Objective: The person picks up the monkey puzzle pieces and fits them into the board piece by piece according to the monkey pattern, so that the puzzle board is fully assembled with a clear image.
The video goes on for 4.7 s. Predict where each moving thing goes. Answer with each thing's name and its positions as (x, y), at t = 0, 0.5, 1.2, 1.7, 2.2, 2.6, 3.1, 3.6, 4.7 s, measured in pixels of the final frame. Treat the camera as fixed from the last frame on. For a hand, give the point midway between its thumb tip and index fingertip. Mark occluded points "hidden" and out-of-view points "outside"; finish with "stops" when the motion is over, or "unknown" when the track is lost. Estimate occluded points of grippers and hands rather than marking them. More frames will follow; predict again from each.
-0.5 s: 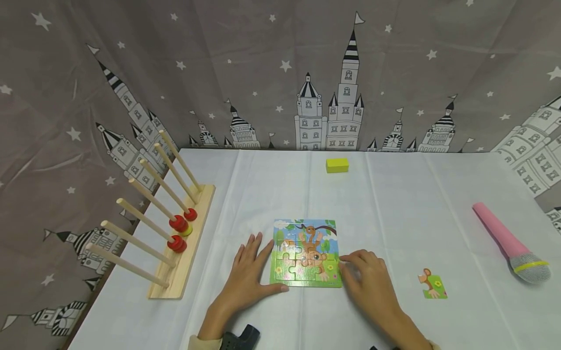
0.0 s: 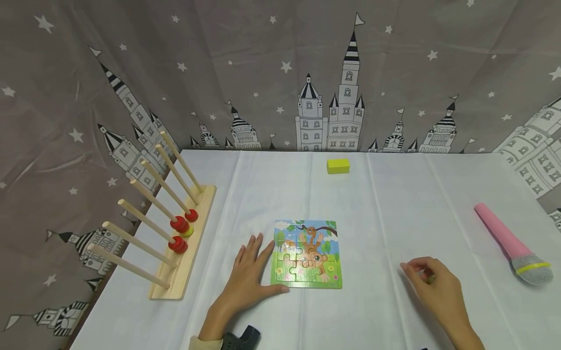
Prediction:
green monkey puzzle piece: (431, 280) (431, 280) (435, 286) (436, 287) (436, 288) (432, 286) (393, 285) (343, 277) (327, 268)
right hand: (394, 265) (433, 273) (423, 281) (422, 283) (424, 283) (412, 279) (372, 281) (325, 273) (311, 266)

